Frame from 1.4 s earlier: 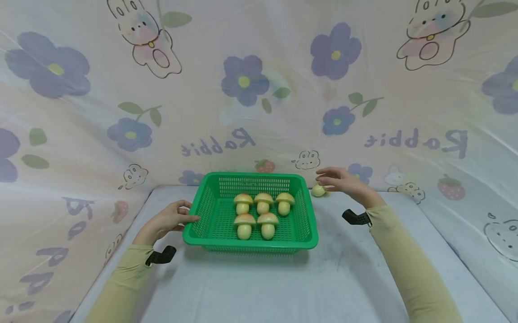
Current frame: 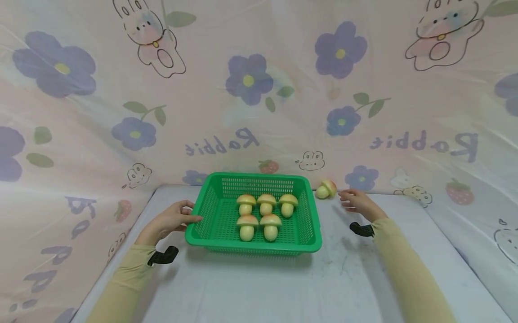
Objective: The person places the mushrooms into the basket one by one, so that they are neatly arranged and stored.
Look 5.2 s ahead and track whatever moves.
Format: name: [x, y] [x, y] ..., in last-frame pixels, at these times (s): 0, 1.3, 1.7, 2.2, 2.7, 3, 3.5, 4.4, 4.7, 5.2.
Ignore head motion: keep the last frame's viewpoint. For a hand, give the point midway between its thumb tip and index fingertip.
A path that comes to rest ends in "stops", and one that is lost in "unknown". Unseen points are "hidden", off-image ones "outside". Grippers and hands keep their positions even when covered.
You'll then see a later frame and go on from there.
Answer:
yellow toy mushroom: [326, 189] [324, 189] [324, 189] [324, 191] [325, 193] [329, 195] [337, 195] [333, 188] [322, 193] [305, 203]
right hand: [344, 194] [335, 183] [331, 185] [331, 187] [332, 189] [336, 190] [344, 190] [339, 184] [327, 190] [307, 199]

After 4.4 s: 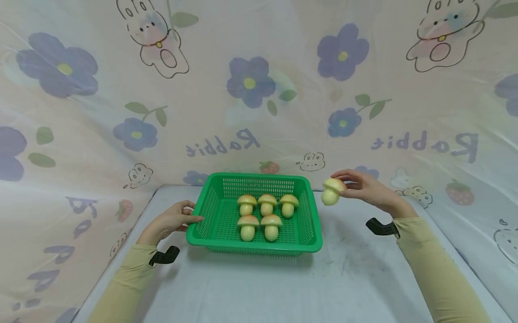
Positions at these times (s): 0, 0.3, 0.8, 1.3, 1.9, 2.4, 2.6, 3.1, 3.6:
yellow toy mushroom: [333, 191] [322, 197] [304, 206] [295, 215] [292, 219] [292, 225] stops
right hand: [339, 186] [327, 192] [307, 201] [296, 210] [292, 215] [292, 220] stops

